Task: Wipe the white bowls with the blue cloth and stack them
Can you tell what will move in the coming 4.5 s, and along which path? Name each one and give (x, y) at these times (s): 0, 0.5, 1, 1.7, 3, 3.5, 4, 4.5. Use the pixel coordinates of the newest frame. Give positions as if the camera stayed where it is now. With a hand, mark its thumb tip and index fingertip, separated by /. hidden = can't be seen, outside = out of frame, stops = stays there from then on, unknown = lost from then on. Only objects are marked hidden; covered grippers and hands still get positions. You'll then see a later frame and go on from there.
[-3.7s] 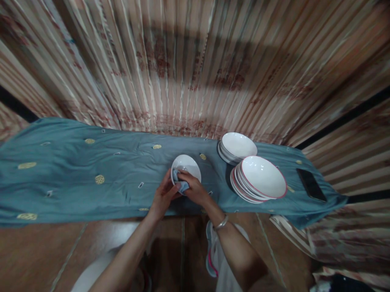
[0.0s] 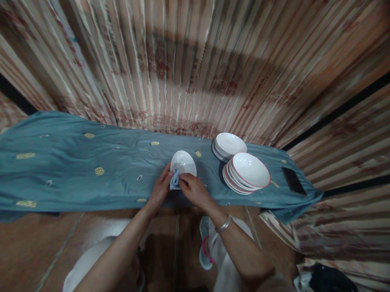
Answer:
light blue cloth: (175, 181) (174, 165) (181, 155) (168, 177) (168, 175) (179, 184) (178, 177) (179, 171)
left hand: (174, 172)/(171, 163) (180, 179)/(175, 166) (182, 182)/(175, 164) (180, 184)/(175, 175) unknown
right hand: (180, 181)/(175, 184) (177, 167)/(177, 174) (179, 156)/(181, 162) (173, 179)/(179, 182) (174, 175)/(179, 180) (183, 184)/(182, 189) (179, 176)/(171, 174) (183, 174)/(178, 170)

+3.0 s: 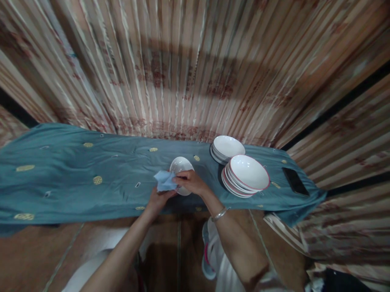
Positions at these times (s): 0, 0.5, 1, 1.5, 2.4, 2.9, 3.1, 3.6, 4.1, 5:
white bowl with red pattern: hidden (182, 173) (183, 173) (182, 175) (183, 176) (185, 179) (186, 179) (185, 180) (183, 178) (172, 177)
light blue cloth: (166, 181) (178, 190) (177, 182) (178, 176) (185, 199) (190, 179) (190, 170) (178, 168) (181, 195) (194, 188)
right hand: (172, 181)/(177, 186) (182, 190)/(181, 195) (177, 182)/(169, 180) (182, 180)/(177, 176) (192, 197)/(185, 192) (197, 177)/(192, 175) (196, 169)/(192, 168) (181, 166)/(176, 160) (178, 193)/(171, 192) (198, 182)/(191, 181)

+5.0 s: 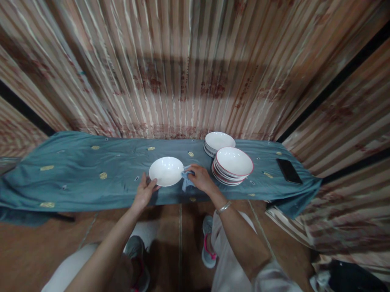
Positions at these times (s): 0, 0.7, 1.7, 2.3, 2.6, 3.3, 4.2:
light blue cloth: (186, 179) (183, 172) (173, 154) (177, 167) (176, 174) (166, 177) (171, 160)
left hand: (158, 178)/(150, 169) (168, 180)/(171, 182) (165, 169)/(165, 170) (156, 169)/(156, 170) (153, 171)/(154, 166) (155, 169)/(158, 165) unknown
right hand: (190, 175)/(183, 173) (188, 166)/(183, 165) (168, 164)/(166, 155) (179, 163)/(176, 160) (178, 172)/(178, 165) (166, 192)/(160, 178) (167, 171)/(163, 161)

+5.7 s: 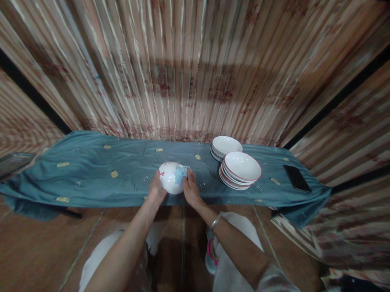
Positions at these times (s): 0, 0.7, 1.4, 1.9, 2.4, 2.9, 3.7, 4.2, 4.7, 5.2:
light blue cloth: (182, 174) (183, 173) (186, 176) (180, 187) (177, 185) (176, 181) (183, 175) (184, 178) (181, 179) (177, 180)
left hand: (159, 172)/(166, 168) (162, 170)/(168, 168) (164, 167)/(169, 169) (160, 171)/(166, 167) (161, 170)/(168, 166) (169, 166)/(173, 168) (172, 167)/(175, 168) (167, 169)/(173, 166) (163, 170)/(168, 166) (160, 171)/(167, 168)
right hand: (183, 177)/(185, 168) (184, 176)/(180, 167) (191, 172)/(186, 167) (186, 183)/(184, 173) (181, 191)/(176, 178) (179, 183)/(174, 173) (186, 170)/(185, 162) (188, 172)/(189, 165) (184, 179)/(188, 170) (177, 192)/(182, 176)

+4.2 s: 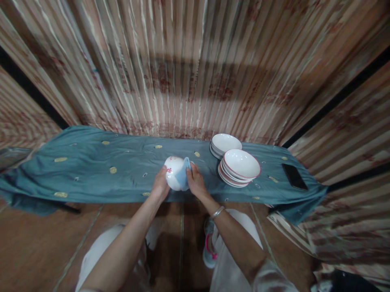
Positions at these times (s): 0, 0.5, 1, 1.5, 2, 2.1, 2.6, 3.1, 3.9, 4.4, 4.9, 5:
white bowl with red pattern: (175, 173) (173, 173) (171, 172) (177, 170) (182, 173) (182, 174) (185, 174) (177, 172) (173, 175) stops
light blue cloth: (183, 174) (180, 176) (176, 177) (174, 174) (180, 164) (182, 161) (191, 162) (191, 169) (184, 171) (186, 167) (187, 170) (187, 170)
left hand: (166, 166)/(172, 163) (162, 166)/(167, 162) (159, 168)/(166, 164) (165, 164)/(170, 166) (175, 165)/(179, 168) (179, 168)/(181, 170) (178, 167)/(182, 172) (166, 164)/(173, 165) (159, 169)/(166, 164) (163, 166)/(170, 163) stops
right hand: (187, 168)/(188, 162) (183, 176)/(187, 167) (176, 188)/(182, 173) (171, 190)/(168, 177) (177, 175)/(176, 160) (180, 170)/(182, 157) (192, 159)/(188, 155) (191, 163)/(186, 165) (183, 177)/(180, 168) (187, 175)/(181, 165) (191, 176)/(184, 169) (192, 177)/(184, 171)

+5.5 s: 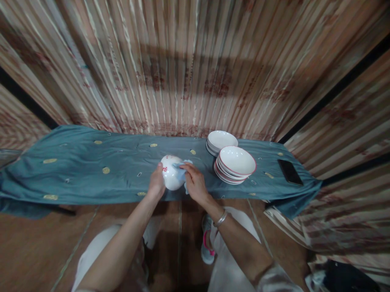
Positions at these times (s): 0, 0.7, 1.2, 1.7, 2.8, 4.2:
white bowl with red pattern: (172, 173) (179, 175) (177, 173) (168, 171) (164, 165) (163, 169)
light blue cloth: (182, 171) (181, 152) (189, 169) (183, 177) (177, 162) (175, 175)
left hand: (161, 161)/(168, 163) (175, 168)/(178, 172) (169, 163)/(174, 168) (155, 165)/(160, 160) (163, 162)/(164, 167) (148, 164)/(155, 159)
right hand: (187, 173)/(177, 168) (180, 159)/(175, 153) (186, 157)/(183, 162) (182, 161)/(178, 165) (166, 170)/(168, 158) (179, 167)/(179, 160)

